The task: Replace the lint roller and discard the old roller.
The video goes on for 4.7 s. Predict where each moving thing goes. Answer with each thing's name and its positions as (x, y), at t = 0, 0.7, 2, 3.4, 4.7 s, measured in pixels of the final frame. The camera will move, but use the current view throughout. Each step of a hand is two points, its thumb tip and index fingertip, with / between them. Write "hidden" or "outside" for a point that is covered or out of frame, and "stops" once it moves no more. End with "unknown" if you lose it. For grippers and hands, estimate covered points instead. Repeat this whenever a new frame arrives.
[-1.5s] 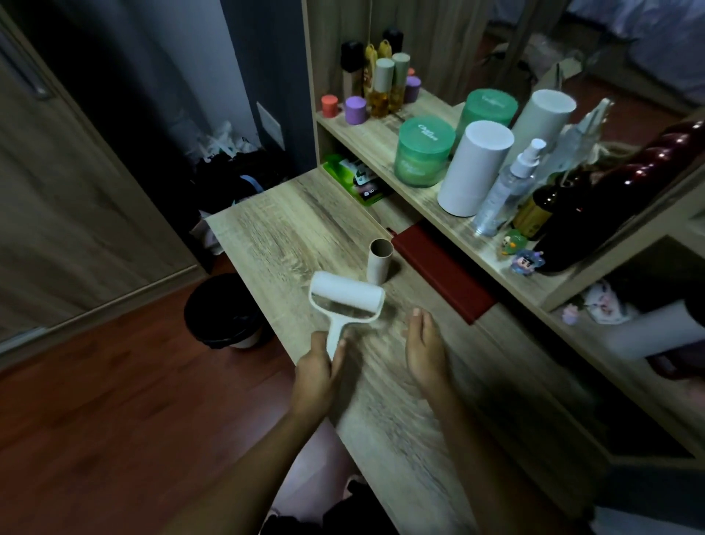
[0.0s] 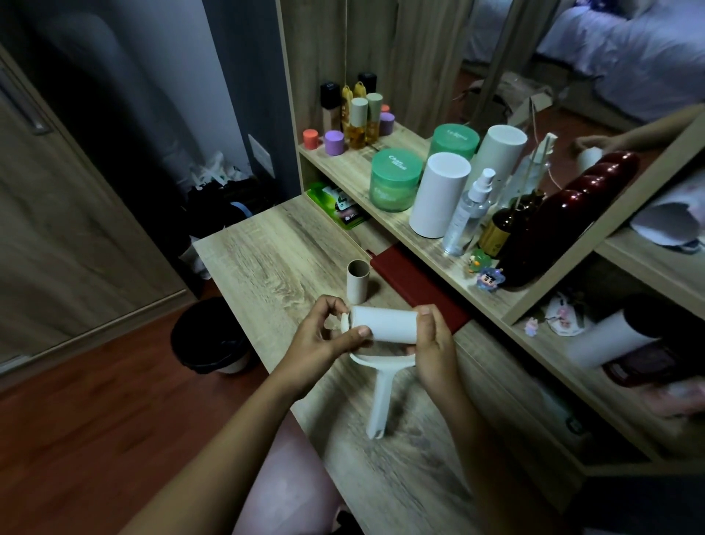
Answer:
white lint roller handle: (386, 371) (382, 380) (402, 378) (403, 415) (403, 415)
white lint roll: (384, 325) (383, 333) (372, 335) (357, 340) (364, 333)
round white end cap: hidden hidden hidden (388, 327) (377, 343)
left hand: (365, 329)/(351, 310) (364, 328)/(359, 300) (347, 338)/(339, 327) (335, 343)/(324, 331) (335, 335)/(335, 319)
right hand: (420, 312)/(406, 318) (417, 317)/(406, 320) (412, 326)/(399, 310) (386, 338)/(386, 318) (378, 316)/(376, 320)

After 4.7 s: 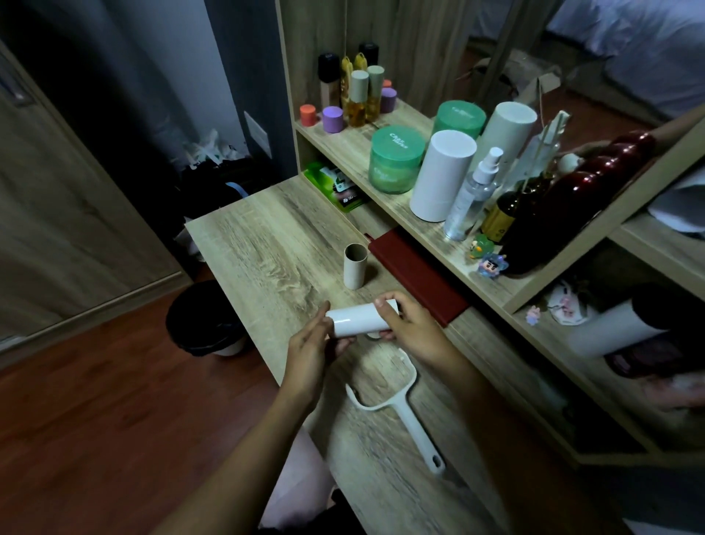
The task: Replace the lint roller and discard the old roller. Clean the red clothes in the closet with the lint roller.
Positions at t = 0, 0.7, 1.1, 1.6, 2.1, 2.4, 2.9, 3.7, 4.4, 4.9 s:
white lint roll: (360, 319) (390, 304) (391, 305) (258, 254) (180, 283) (205, 319) (222, 320) (218, 336) stops
round white end cap: hidden (342, 341) (344, 346) (301, 335) stops
left hand: (331, 320)/(331, 305) (353, 350)/(344, 334) (346, 357)/(340, 322) (171, 257)/(157, 245) (102, 269)/(94, 261) (141, 299)/(132, 295) (171, 321)/(167, 321) (113, 264)/(109, 271) (149, 209)/(153, 199) (299, 300)/(298, 285)
right hand: (375, 302)/(373, 306) (389, 311)/(392, 296) (392, 310)/(393, 298) (212, 253)/(229, 240) (121, 267)/(147, 270) (166, 306)/(186, 307) (193, 315)/(211, 311) (140, 272)/(164, 263) (171, 196)/(202, 172) (324, 257)/(340, 229)

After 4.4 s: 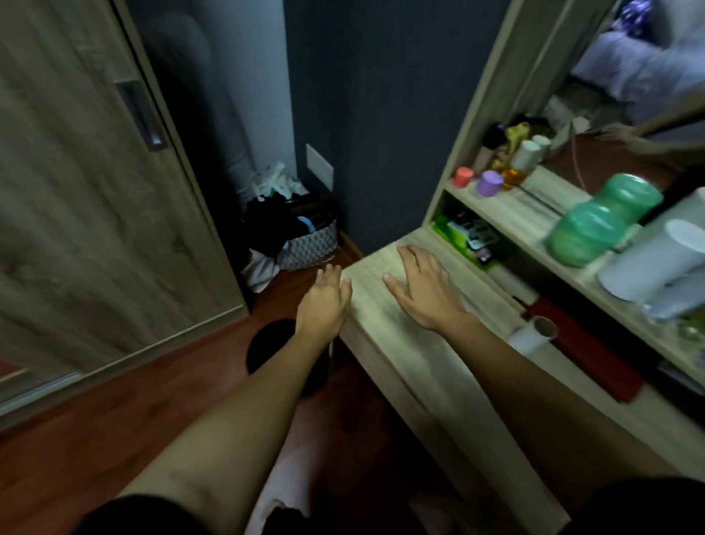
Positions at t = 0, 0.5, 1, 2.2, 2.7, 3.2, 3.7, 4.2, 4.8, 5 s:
white lint roll: (531, 335) (531, 335) (530, 340) (584, 345) (608, 341) (605, 336) (559, 344) (578, 352) (586, 341) (587, 338)
round white end cap: (515, 391) (515, 391) (515, 391) (515, 391) (515, 391) (514, 386) (558, 322) (555, 327) (568, 322) (568, 318)
round white end cap: (519, 423) (519, 423) (539, 419) (619, 377) (620, 367) (612, 362) (548, 359) (572, 367) (582, 354) (585, 350)
left hand: (346, 280)/(336, 266) (499, 380)/(483, 359) (545, 437)/(530, 429) (608, 378)/(588, 361) (603, 368)/(582, 343) (599, 363)/(573, 337) (529, 353)/(537, 345) (550, 357)/(558, 355) (564, 350)/(573, 341) (578, 338)/(565, 332)
right hand: (386, 273)/(401, 243) (541, 340)/(531, 303) (538, 345)/(527, 313) (590, 327)/(573, 322) (562, 368)/(546, 345) (546, 407)/(534, 381) (623, 365)/(617, 326) (621, 364)/(610, 329) (625, 344)/(617, 327) (630, 347)/(625, 327)

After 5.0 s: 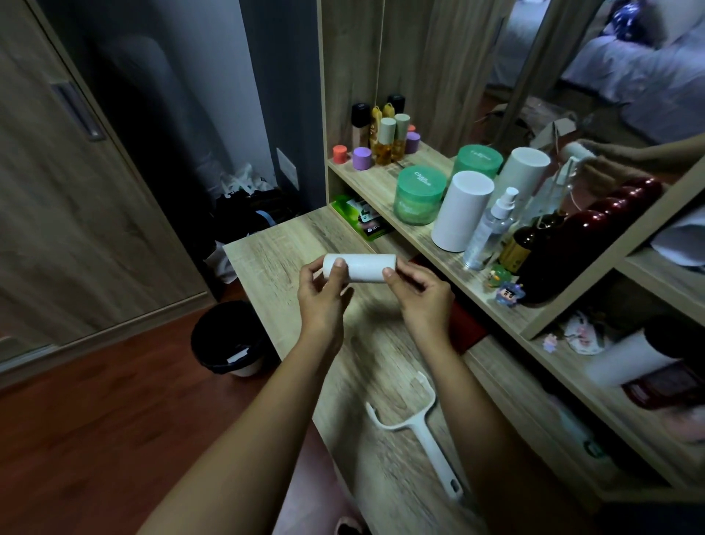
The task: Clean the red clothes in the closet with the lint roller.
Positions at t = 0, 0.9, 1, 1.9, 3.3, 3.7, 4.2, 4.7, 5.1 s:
white lint roller handle: (416, 422) (415, 415) (414, 397) (408, 339) (387, 325) (374, 318) (370, 330) (368, 317) (276, 307)
white lint roll: (359, 267) (366, 285) (361, 287) (366, 321) (359, 291) (357, 279) (363, 287) (364, 273) (282, 263)
round white end cap: (394, 267) (392, 281) (383, 287) (372, 357) hidden hidden hidden hidden hidden
left hand: (340, 262)/(334, 259) (343, 281)/(337, 285) (338, 279)/(333, 283) (355, 303)/(359, 295) (370, 320)/(353, 277) (359, 300)/(349, 255) (360, 308)/(362, 256) (342, 307)/(345, 286) (240, 297)/(239, 270)
right hand: (388, 271)/(396, 259) (430, 372)/(435, 388) (431, 348)/(432, 359) (401, 281)/(394, 295) (392, 274)/(378, 286) (383, 308)/(372, 339) (380, 319)/(362, 346) (381, 308)/(359, 331) (294, 294)/(278, 330)

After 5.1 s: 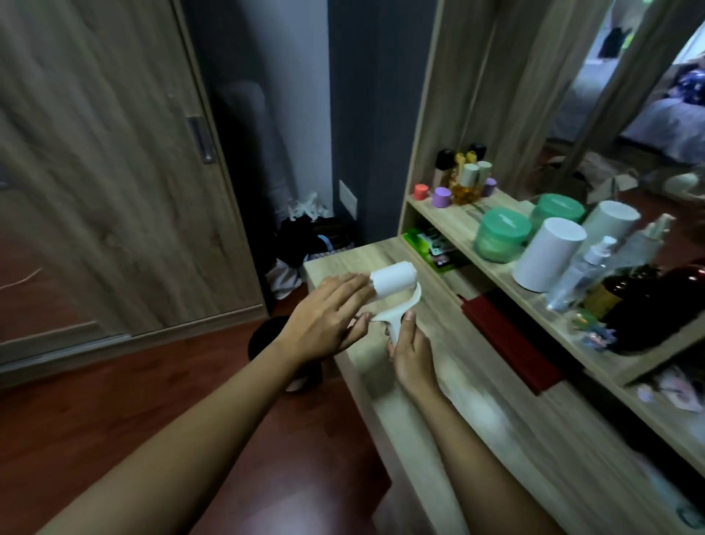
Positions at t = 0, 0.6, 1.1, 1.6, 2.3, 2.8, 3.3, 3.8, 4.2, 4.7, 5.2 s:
white lint roller handle: (393, 317) (244, 235) (230, 137) (232, 115) (206, 114) (143, 111) (75, 106) (41, 107) (45, 102) (80, 81) (11, 29)
white lint roll: (389, 280) (229, 210) (219, 118) (223, 98) (198, 97) (130, 94) (62, 87) (26, 88) (32, 82) (69, 61) outside
wooden sliding wardrobe door: (132, 182) (132, 182) (132, 182) (79, 38) (44, 41) outside outside outside outside stops
red polo shirt on a hanger: hidden hidden hidden hidden hidden (94, 88) (94, 88) (94, 88) (94, 88) (78, 81) (29, 86)
left hand: (358, 305)/(356, 282) (174, 241)/(168, 224) (190, 171)/(188, 163) (193, 161)/(192, 156) (162, 156)/(157, 154) (88, 160)/(87, 161) (9, 164)/(13, 166) outside outside (9, 78)/(12, 87) outside
right hand: (398, 309)/(377, 340) (226, 235)/(235, 244) (221, 139)/(227, 148) (221, 115)/(227, 124) (196, 114)/(203, 122) (131, 112)/(139, 120) (65, 108)/(73, 117) (32, 111)/(37, 118) (35, 103)/(43, 113) (73, 84)/(81, 89) (3, 31)/(2, 38)

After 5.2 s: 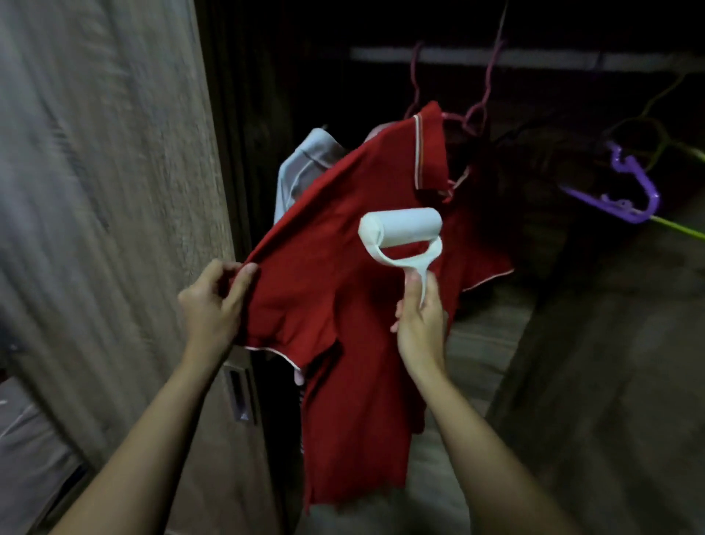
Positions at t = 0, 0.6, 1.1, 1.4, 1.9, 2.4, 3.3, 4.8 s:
white lint roller handle: (420, 264) (368, 243) (385, 273) (381, 285) (368, 330) (331, 402) (348, 326) (433, 264)
white lint roll: (402, 226) (349, 213) (373, 245) (373, 255) (357, 307) (315, 395) (329, 309) (417, 250)
red polo shirt on a hanger: (369, 303) (351, 272) (358, 276) (357, 284) (374, 260) (375, 255) (367, 265) (362, 271)
right hand: (408, 267)/(395, 271) (368, 245)/(363, 260) (381, 283)/(379, 294) (371, 308)/(372, 311) (370, 343)/(367, 340) (331, 390)/(344, 407) (356, 341)/(358, 355) (442, 270)/(431, 289)

